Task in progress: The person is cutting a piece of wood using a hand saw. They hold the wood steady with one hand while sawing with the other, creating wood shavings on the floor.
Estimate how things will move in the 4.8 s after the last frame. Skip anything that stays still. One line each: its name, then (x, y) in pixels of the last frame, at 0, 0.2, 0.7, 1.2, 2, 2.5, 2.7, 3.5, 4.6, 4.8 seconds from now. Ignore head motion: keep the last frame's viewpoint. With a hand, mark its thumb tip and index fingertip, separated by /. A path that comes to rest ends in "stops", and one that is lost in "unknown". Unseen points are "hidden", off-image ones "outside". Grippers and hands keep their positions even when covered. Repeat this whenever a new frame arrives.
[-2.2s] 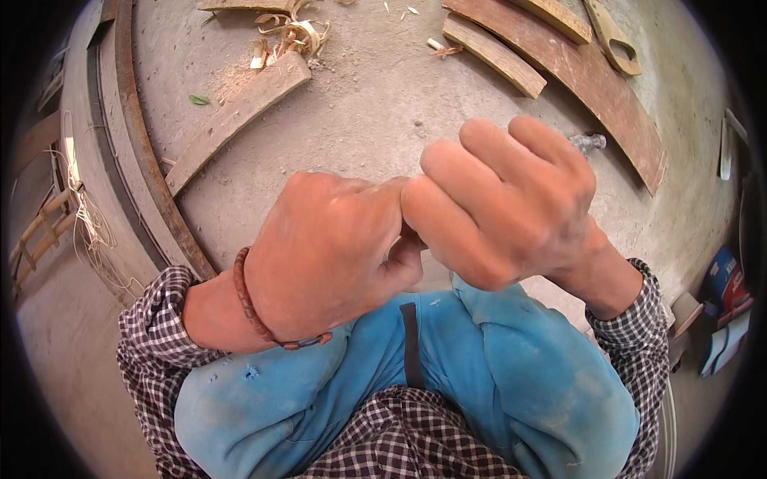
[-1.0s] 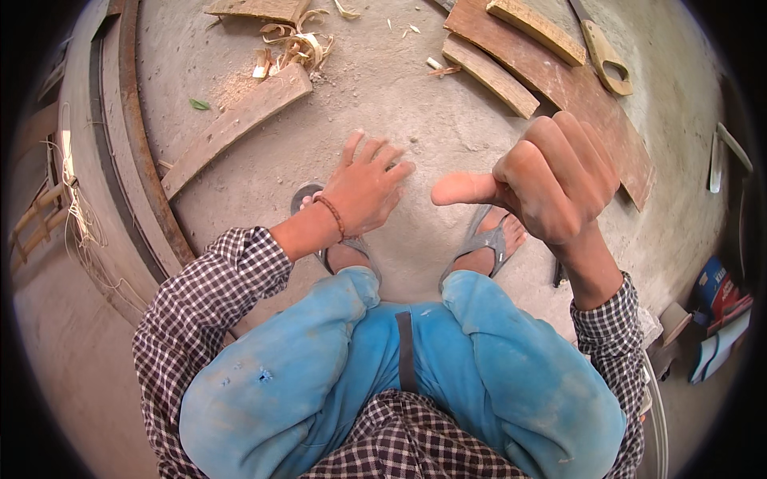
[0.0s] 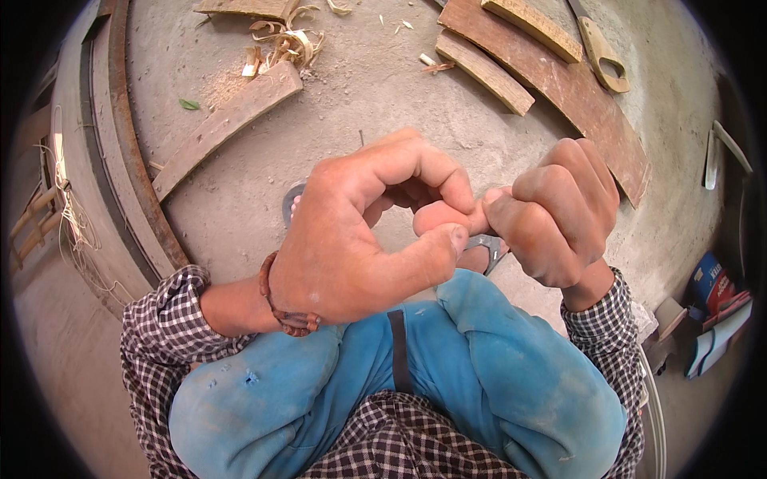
left hand: (456, 237)/(456, 207) (459, 237)/(457, 208) (449, 224)/(452, 206) (444, 221)/(443, 204) (442, 214)/(443, 201) (452, 268)/(453, 246) (488, 281)/(506, 252) (559, 236)/(579, 223) (535, 230)/(543, 222) (513, 222)/(524, 219)
right hand: (468, 218)/(515, 217) (477, 211)/(502, 201) (455, 221)/(488, 190) (443, 230)/(489, 206) (462, 231)/(497, 212) (458, 247)/(510, 199) (591, 301)/(491, 183) (577, 227)/(476, 178) (501, 232)/(439, 173) (473, 225)/(416, 181)

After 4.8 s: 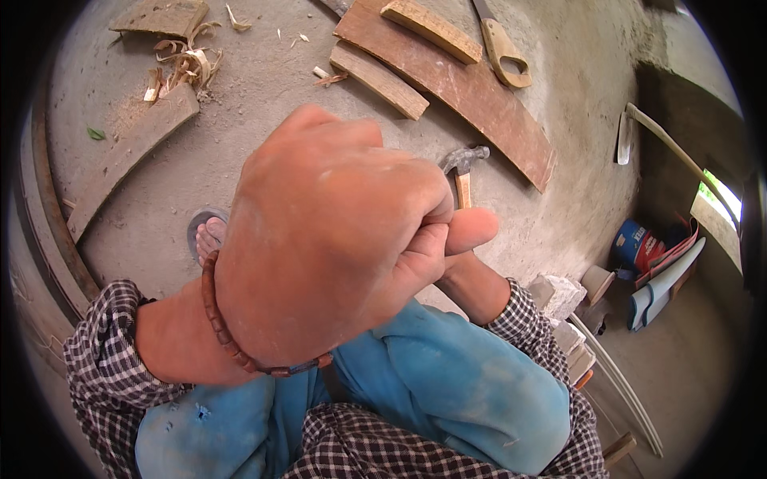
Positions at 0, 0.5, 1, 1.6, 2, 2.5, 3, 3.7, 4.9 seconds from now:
left hand: (403, 230)/(412, 227) (385, 232)/(400, 235) (373, 221)/(377, 220) (431, 241)/(460, 208) (443, 241)/(455, 209) (455, 250)/(451, 217) (455, 244)/(446, 221) (438, 260)/(443, 233) (368, 222)/(379, 202)
right hand: (367, 236)/(309, 198) (367, 250)/(324, 218) (348, 240)/(308, 183) (502, 207)/(341, 154) (467, 210)/(327, 175) (473, 216)/(332, 188) (478, 210)/(335, 202) (517, 210)/(369, 223) (426, 225)/(301, 252)

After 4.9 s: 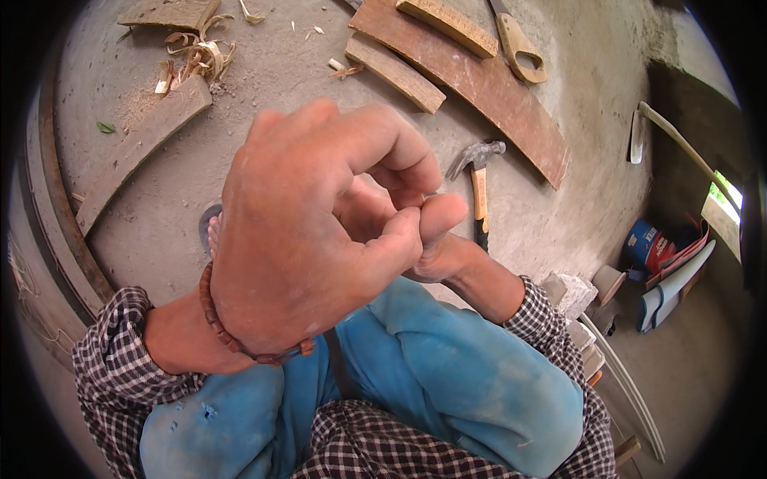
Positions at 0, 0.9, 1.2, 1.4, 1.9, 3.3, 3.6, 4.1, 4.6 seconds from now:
left hand: (388, 212)/(400, 190) (383, 239)/(363, 178) (394, 279)/(387, 205) (386, 266)/(394, 210) (396, 273)/(379, 228) (375, 264)/(381, 239) (371, 258)/(381, 238) (372, 267)/(377, 245) (388, 284)/(378, 250)
right hand: (447, 215)/(317, 244) (384, 217)/(450, 207) (406, 242)/(470, 248) (399, 242)/(469, 252) (401, 214)/(433, 220) (375, 268)/(416, 229) (372, 256)/(415, 224) (380, 257)/(413, 228) (386, 259)/(413, 229)

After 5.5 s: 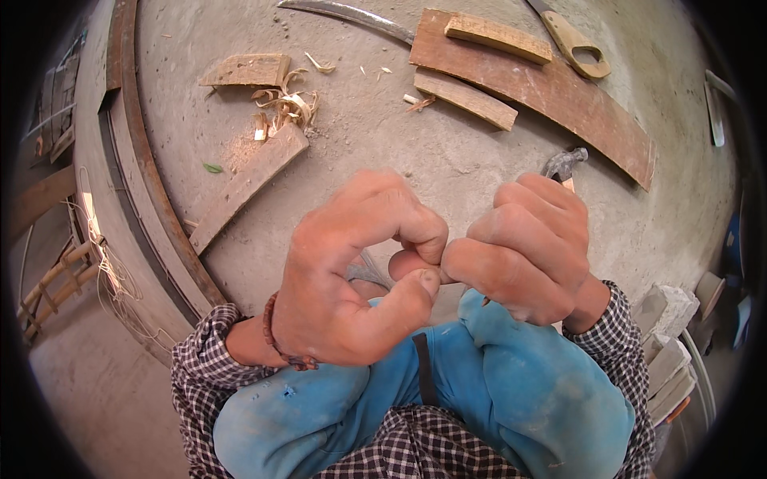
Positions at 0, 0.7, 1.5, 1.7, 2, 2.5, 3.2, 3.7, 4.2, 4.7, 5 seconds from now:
left hand: (421, 281)/(420, 258) (397, 286)/(402, 273) (406, 275)/(382, 248) (404, 266)/(388, 240) (383, 255)/(388, 234) (383, 243)/(384, 242) (317, 251)/(303, 237) (361, 229)/(351, 225) (426, 268)/(424, 231) (427, 277)/(429, 245) (442, 273)/(460, 262)
right hand: (445, 284)/(450, 252) (446, 279)/(463, 254) (446, 259)/(449, 240) (431, 244)/(440, 224) (405, 206)/(422, 188) (407, 195)/(419, 186) (410, 231)/(482, 173) (430, 261)/(488, 215) (433, 273)/(475, 227) (438, 277)/(482, 231) (455, 262)/(488, 223)

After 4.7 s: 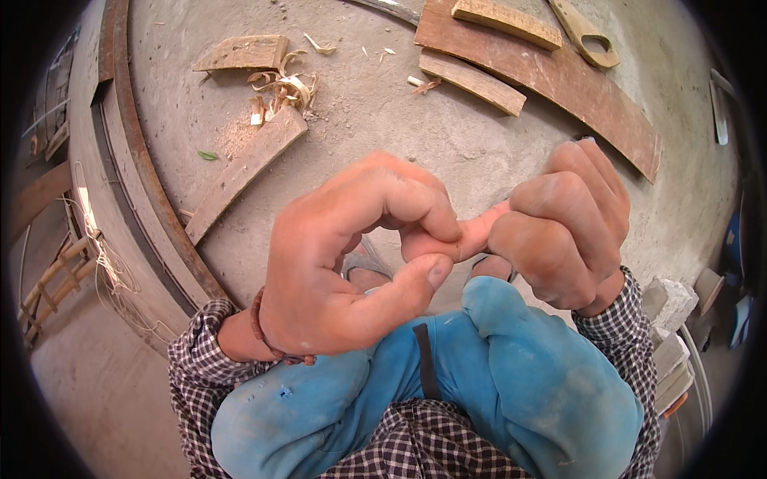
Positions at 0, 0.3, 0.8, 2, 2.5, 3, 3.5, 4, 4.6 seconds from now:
left hand: (440, 270)/(442, 234) (455, 265)/(477, 253) (464, 282)/(460, 221) (440, 235)/(442, 222) (447, 288)/(444, 241) (448, 287)/(440, 250) (441, 287)/(436, 260) (444, 289)/(432, 268) (440, 286)/(430, 267)
right hand: (452, 270)/(501, 219) (470, 253)/(508, 211) (460, 262)/(508, 210) (458, 231)/(514, 241) (446, 229)/(521, 242) (448, 232)/(516, 255) (445, 250)/(517, 267) (445, 250)/(519, 273) (431, 257)/(509, 275)

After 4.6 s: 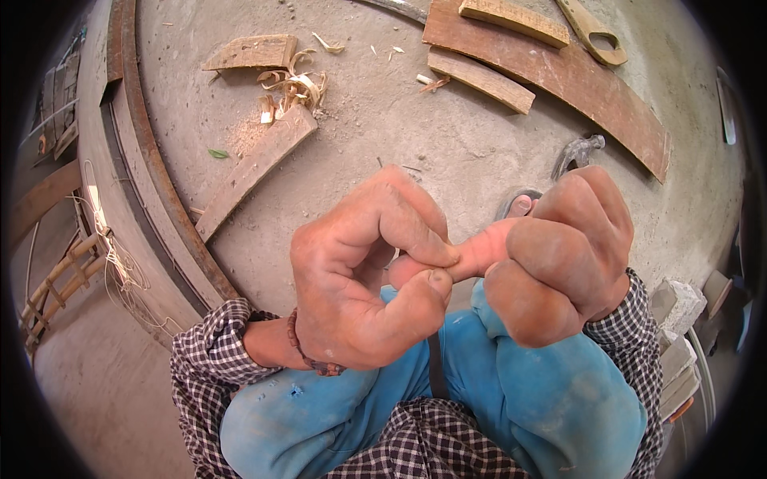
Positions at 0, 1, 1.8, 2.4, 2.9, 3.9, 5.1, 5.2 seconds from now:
left hand: (448, 282)/(438, 263) (575, 268)/(595, 250) (577, 253)/(581, 247) (534, 240)/(538, 247) (499, 225)/(493, 222) (576, 266)/(572, 245) (566, 277)/(574, 252) (563, 277)/(573, 255)
right hand: (439, 254)/(516, 271) (659, 279)/(482, 140) (554, 275)/(463, 148) (487, 270)/(457, 137) (577, 244)/(445, 134) (635, 255)/(461, 174) (608, 245)/(455, 192) (605, 244)/(454, 194)

